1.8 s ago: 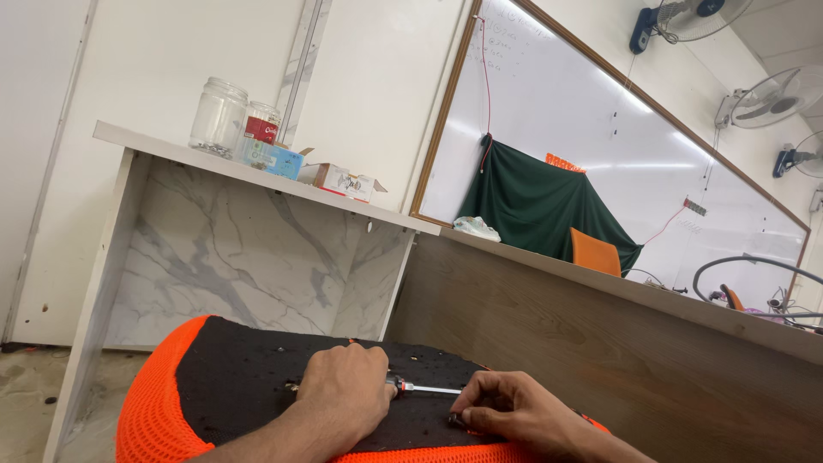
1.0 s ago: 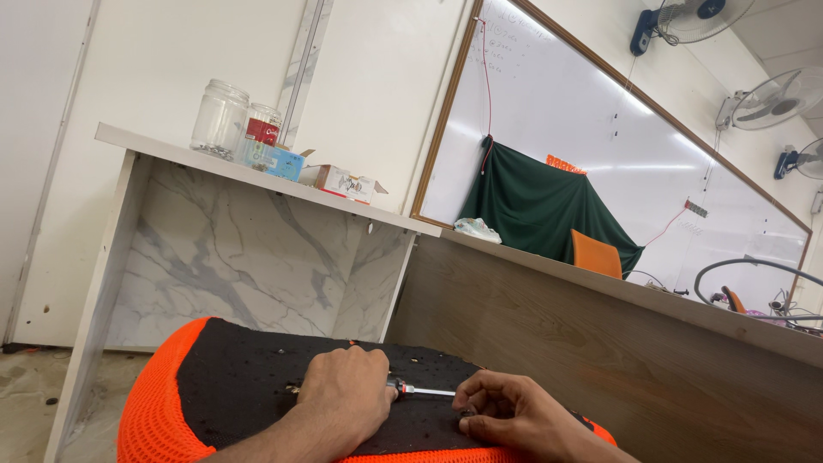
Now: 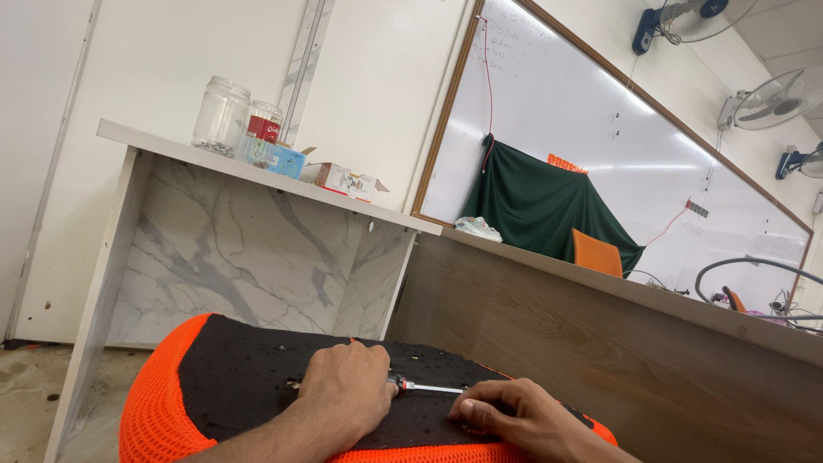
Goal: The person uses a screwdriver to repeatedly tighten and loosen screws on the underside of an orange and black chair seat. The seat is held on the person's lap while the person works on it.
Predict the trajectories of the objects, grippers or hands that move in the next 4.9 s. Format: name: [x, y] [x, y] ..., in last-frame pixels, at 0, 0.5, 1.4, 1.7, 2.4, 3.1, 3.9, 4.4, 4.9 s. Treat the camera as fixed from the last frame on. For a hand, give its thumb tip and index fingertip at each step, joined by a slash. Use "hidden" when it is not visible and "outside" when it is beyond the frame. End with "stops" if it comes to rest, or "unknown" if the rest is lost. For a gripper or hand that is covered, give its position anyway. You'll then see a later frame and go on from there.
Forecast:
red and black screwdriver: [399, 383] [398, 384] [400, 386] [423, 394] [494, 307] [480, 301] [487, 306] [478, 305] [478, 305]
left hand: [397, 396]/[365, 397] [398, 395]/[368, 392] [398, 397]/[367, 391] [421, 407]/[391, 397] [432, 362]/[433, 397] [465, 406]/[456, 408] [477, 405]/[466, 400] [478, 406]/[467, 402] [477, 407]/[466, 411]
right hand: [465, 406]/[458, 421] [467, 401]/[459, 401] [481, 365]/[467, 378] [454, 408]/[445, 396] [489, 335]/[478, 335] [482, 336]/[469, 336] [479, 334]/[468, 345] [484, 338]/[468, 352] [481, 340]/[464, 346]

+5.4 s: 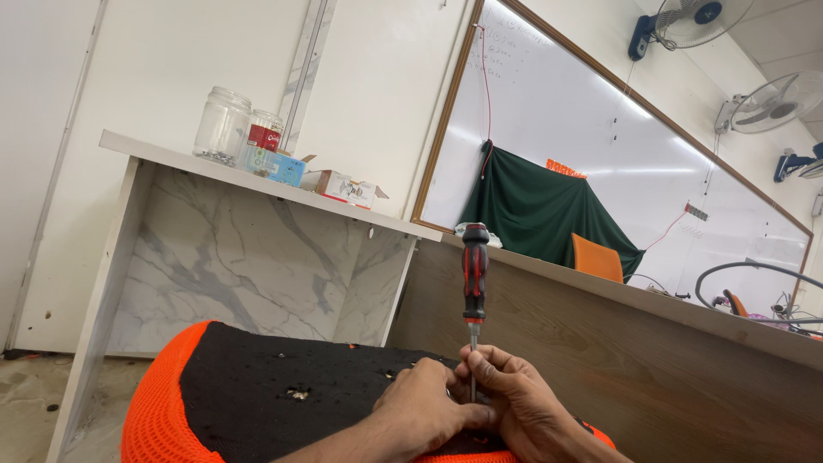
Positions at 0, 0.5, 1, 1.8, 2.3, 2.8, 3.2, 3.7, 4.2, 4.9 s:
red and black screwdriver: [473, 313] [477, 313] [483, 316] [480, 318] [497, 321] [501, 324] [496, 322] [499, 324] [496, 324] [484, 323]
left hand: [485, 423]/[465, 418] [478, 419]/[468, 415] [461, 435]/[468, 406] [472, 432]/[464, 410] [483, 425]/[472, 417] [483, 427]/[468, 427] [484, 420]/[462, 415] [486, 428]/[471, 421] stops
right hand: [474, 352]/[464, 357] [471, 348]/[466, 360] [486, 346]/[464, 358] [485, 347]/[465, 361] [494, 361]/[478, 364] [489, 360]/[471, 368] [482, 362]/[475, 371] [479, 365]/[474, 374] [491, 366]/[468, 371] [478, 366]/[466, 373]

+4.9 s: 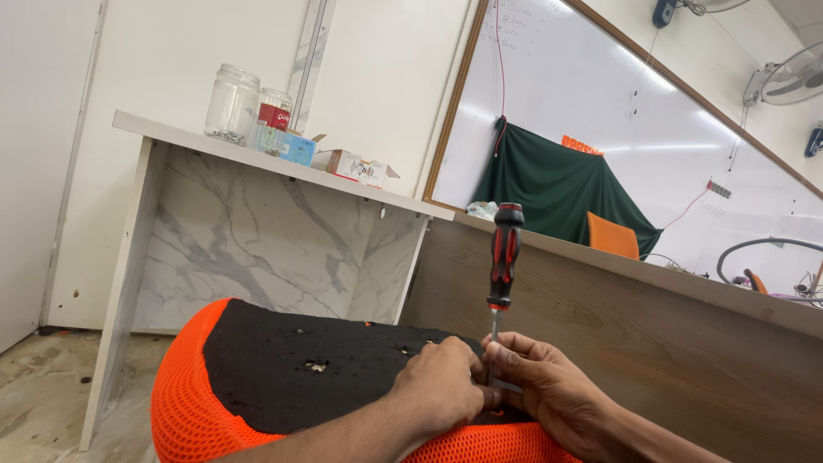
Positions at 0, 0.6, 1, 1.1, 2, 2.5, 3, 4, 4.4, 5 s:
red and black screwdriver: [499, 300] [503, 304] [502, 304] [508, 304] [511, 306] [500, 302] [502, 305] [514, 314] [511, 316] [565, 361]
left hand: [499, 404]/[487, 402] [497, 402]/[484, 394] [493, 406]/[482, 397] [499, 406]/[474, 397] [496, 405]/[479, 398] [497, 413]/[481, 407] [494, 405]/[481, 400] [401, 359]/[397, 358] [227, 318]/[213, 314] [260, 312]/[263, 311]
right hand: [492, 342]/[480, 349] [504, 344]/[481, 341] [501, 345]/[479, 348] [503, 343]/[486, 348] [495, 344]/[488, 355] [497, 345]/[485, 356] [496, 346]/[493, 357] [501, 346]/[494, 353] [502, 355]/[495, 354] [568, 387]/[578, 401]

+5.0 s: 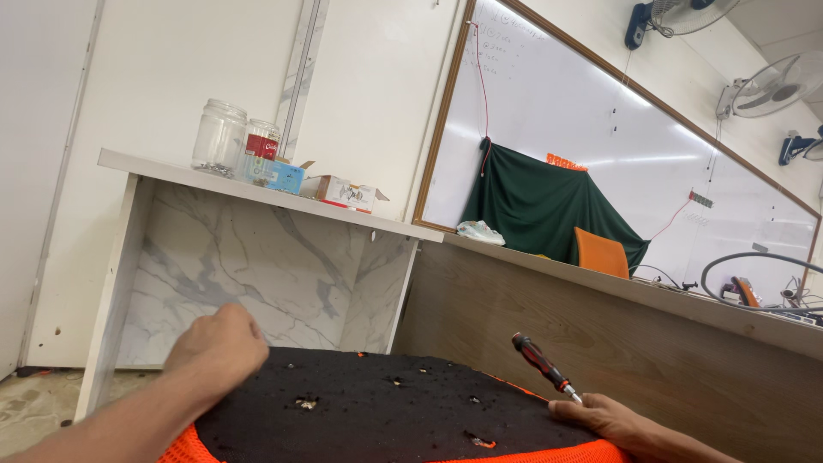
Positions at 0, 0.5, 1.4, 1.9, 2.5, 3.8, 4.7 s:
red and black screwdriver: [559, 381] [573, 394] [601, 421] [605, 394] [500, 329] [515, 325] [446, 363]
orange and black chair seat: [366, 414] [350, 415] [341, 408] stops
left hand: [250, 348]/[253, 346] outside/[540, 443] outside [553, 462]/[537, 457] [444, 360]/[457, 379] [489, 421]/[484, 411] [442, 318]/[452, 339]
right hand: [563, 408]/[574, 421] [569, 424]/[600, 454] [591, 411]/[605, 438] [611, 386]/[621, 416] [513, 351]/[499, 361] [506, 354]/[497, 360] [481, 393]/[472, 408]

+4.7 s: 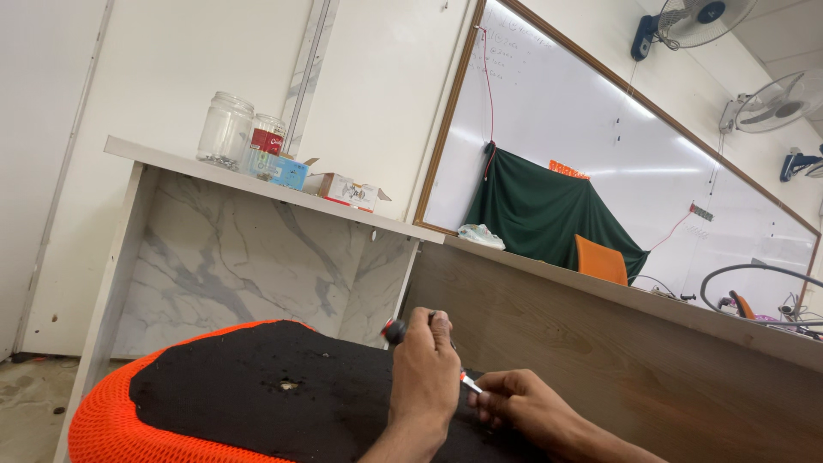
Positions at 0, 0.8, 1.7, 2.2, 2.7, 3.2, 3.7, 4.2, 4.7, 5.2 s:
red and black screwdriver: [444, 363] [388, 417] [381, 418] [375, 416] [374, 415] [375, 414] [365, 411] [514, 343] [501, 334] [497, 334]
left hand: [441, 317]/[450, 338] [458, 352]/[469, 386] [455, 425]/[445, 434] [459, 418]/[440, 427] [458, 421]/[441, 431] [459, 416]/[443, 428] [437, 373]/[422, 352] [434, 354]/[436, 385] [452, 354]/[464, 382] [477, 369]/[473, 399]
right hand: [477, 394]/[468, 409] [464, 387]/[459, 396] [486, 380]/[478, 373] [480, 411]/[486, 407] [484, 414]/[494, 409] [481, 409]/[502, 438] [458, 431]/[441, 413] [505, 374]/[502, 369] [492, 377]/[489, 375] [486, 374]/[483, 378]

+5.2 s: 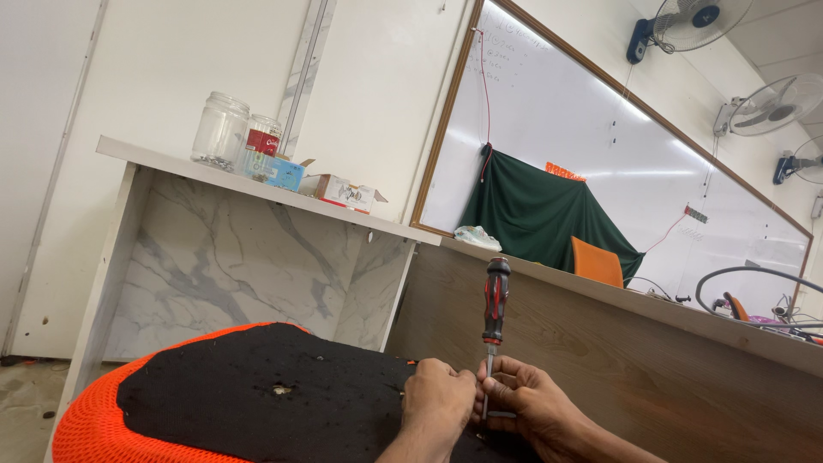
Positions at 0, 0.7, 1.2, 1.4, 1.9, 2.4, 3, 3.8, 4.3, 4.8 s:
left hand: [472, 373]/[468, 402] [492, 425]/[469, 402] [497, 425]/[470, 404] [484, 426]/[472, 400] [493, 430]/[468, 405] [486, 422]/[469, 403] [486, 411]/[469, 405] [457, 369]/[471, 369] [469, 372]/[471, 385] [487, 413]/[476, 400]
right hand: [482, 377]/[479, 382] [484, 368]/[477, 369] [483, 366]/[483, 378] [489, 361]/[478, 371] [484, 366]/[486, 378] [483, 364]/[474, 373] [480, 365]/[473, 376] [488, 361]/[486, 368] stops

